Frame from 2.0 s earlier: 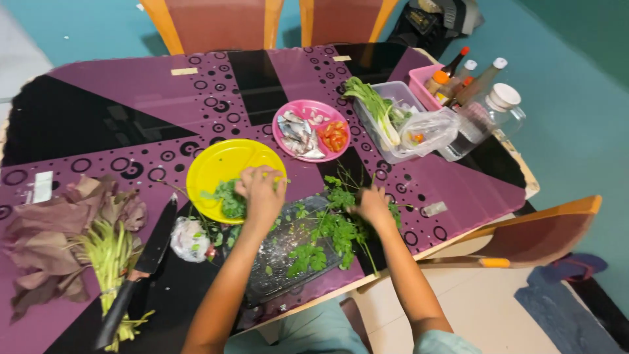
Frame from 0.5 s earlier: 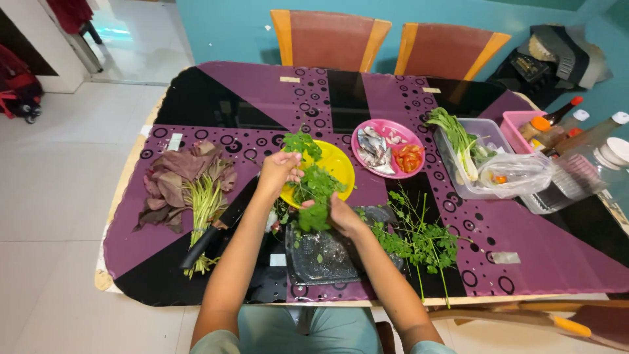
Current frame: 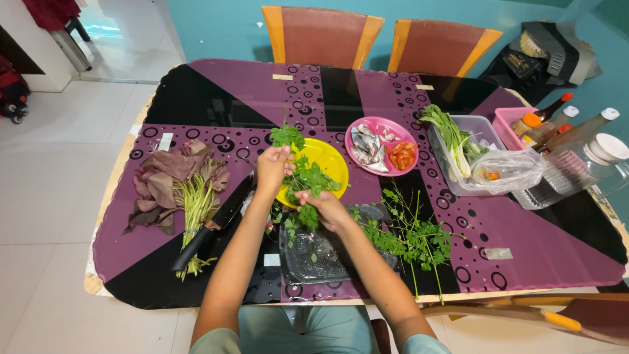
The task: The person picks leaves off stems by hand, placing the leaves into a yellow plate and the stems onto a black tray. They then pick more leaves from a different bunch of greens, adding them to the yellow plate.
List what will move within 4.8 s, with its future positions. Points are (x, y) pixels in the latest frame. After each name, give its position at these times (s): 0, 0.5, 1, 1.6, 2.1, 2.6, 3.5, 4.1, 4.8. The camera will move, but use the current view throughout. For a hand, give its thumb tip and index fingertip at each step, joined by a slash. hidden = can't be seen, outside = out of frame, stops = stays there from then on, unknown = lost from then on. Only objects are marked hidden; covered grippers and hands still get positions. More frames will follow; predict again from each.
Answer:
large leafy moringa sprig: (299, 175) (256, 126) (267, 209) (245, 208) stops
small moringa sprig: hidden (315, 228) (330, 211) (317, 190) (325, 194) (309, 194) (313, 184) (317, 193) (314, 183)
left hand: (287, 148)/(289, 150) (264, 140)/(265, 144) (274, 207)/(250, 206) (307, 158)/(308, 168) (269, 189)/(255, 195) (311, 189)/(313, 184) (288, 216)/(287, 221) (317, 191)/(316, 187) (321, 186)/(319, 177)
right hand: (304, 194)/(300, 199) (308, 212)/(303, 214) (332, 189)/(323, 191) (315, 183)/(312, 188) (328, 183)/(315, 185) (318, 194)/(306, 184) (320, 181)/(312, 185) (320, 184)/(309, 177) (317, 183)/(314, 188)

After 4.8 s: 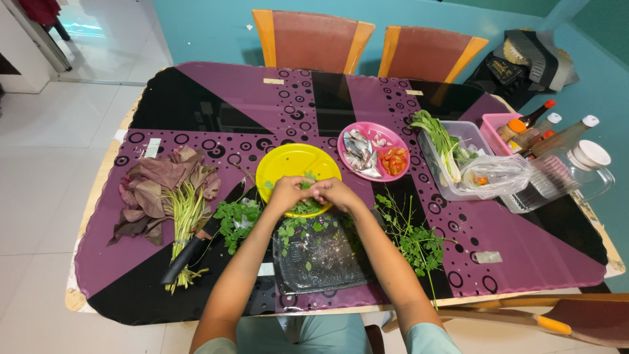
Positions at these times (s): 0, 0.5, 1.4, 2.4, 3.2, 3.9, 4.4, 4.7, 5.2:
large leafy moringa sprig: (237, 219) (237, 219) (237, 219) (237, 219) (237, 219) (242, 234) (278, 231) (329, 228) (361, 244)
left hand: (315, 193)/(313, 184) (301, 175)/(301, 174) (295, 174)/(294, 172) (289, 166)/(285, 166) (369, 210)/(372, 197) (237, 212)/(231, 208) (273, 204)/(274, 199) (327, 210)/(328, 204) (342, 221)/(342, 220)
right hand: (311, 190)/(308, 195) (319, 195)/(318, 197) (325, 189)/(324, 192) (302, 185)/(304, 173) (310, 180)/(316, 189) (250, 217)/(253, 207) (288, 194)/(282, 193) (338, 200)/(338, 209) (350, 210)/(348, 219)

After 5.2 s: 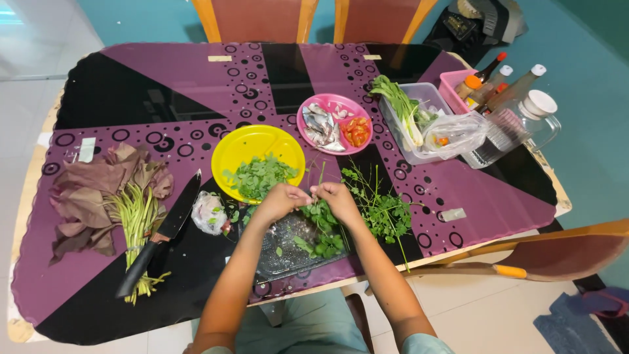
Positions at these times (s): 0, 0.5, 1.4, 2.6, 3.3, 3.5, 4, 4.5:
large leafy moringa sprig: (321, 222) (311, 222) (330, 201) hidden hidden hidden hidden hidden
small moringa sprig: hidden hidden (276, 209) (278, 181) (278, 182) (278, 179) (282, 176) (277, 170)
left hand: (307, 201)/(308, 200) (299, 197)/(298, 203) (276, 197)/(279, 201) (272, 169)/(276, 163) (283, 179)/(282, 172) (276, 174)/(278, 169) (281, 169)/(272, 160) (272, 165)/(273, 160)
right hand: (314, 188)/(314, 197) (303, 196)/(302, 197) (329, 160)/(327, 161) (281, 175)/(279, 183) (281, 178)/(284, 188) (285, 176)/(288, 185) (287, 172)/(291, 183) (282, 170)/(279, 175)

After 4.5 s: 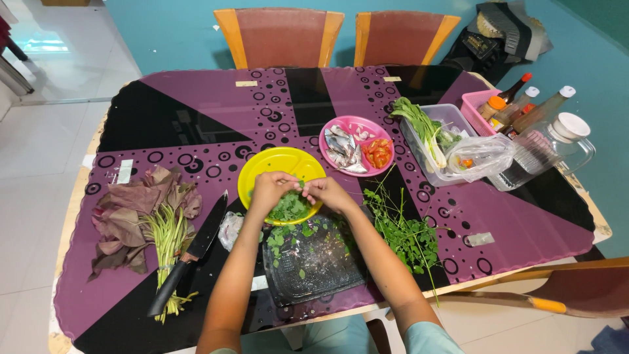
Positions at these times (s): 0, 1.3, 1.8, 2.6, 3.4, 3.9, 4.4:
pile of leafy moringa stems: (408, 236) (408, 236) (408, 236) (408, 236) (419, 222) (406, 230) (404, 231)
left hand: (296, 184)/(296, 179) (292, 181)/(291, 183) (287, 182)/(287, 180) (368, 238)/(366, 213) (386, 219)/(386, 209) (388, 200)/(382, 196) (381, 192)/(369, 194)
right hand: (305, 189)/(302, 194) (314, 185)/(310, 189) (323, 185)/(328, 187) (375, 210)/(377, 201) (422, 221)/(426, 217) (419, 231)/(420, 225) (425, 217)/(425, 205)

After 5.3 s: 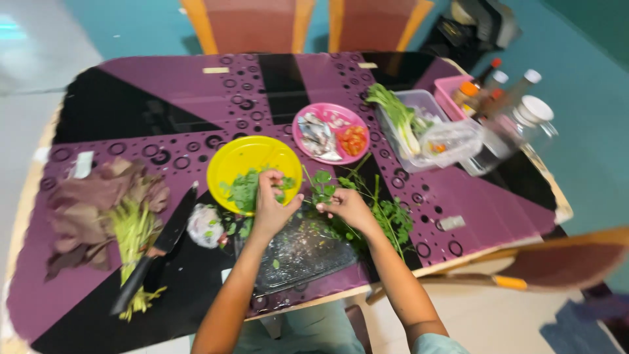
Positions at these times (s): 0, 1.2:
thin leafy moringa stem: (322, 190) (275, 226)
left hand: (303, 196)/(287, 179) (284, 188)/(284, 186)
right hand: (320, 207)/(323, 206) (289, 185)/(288, 182)

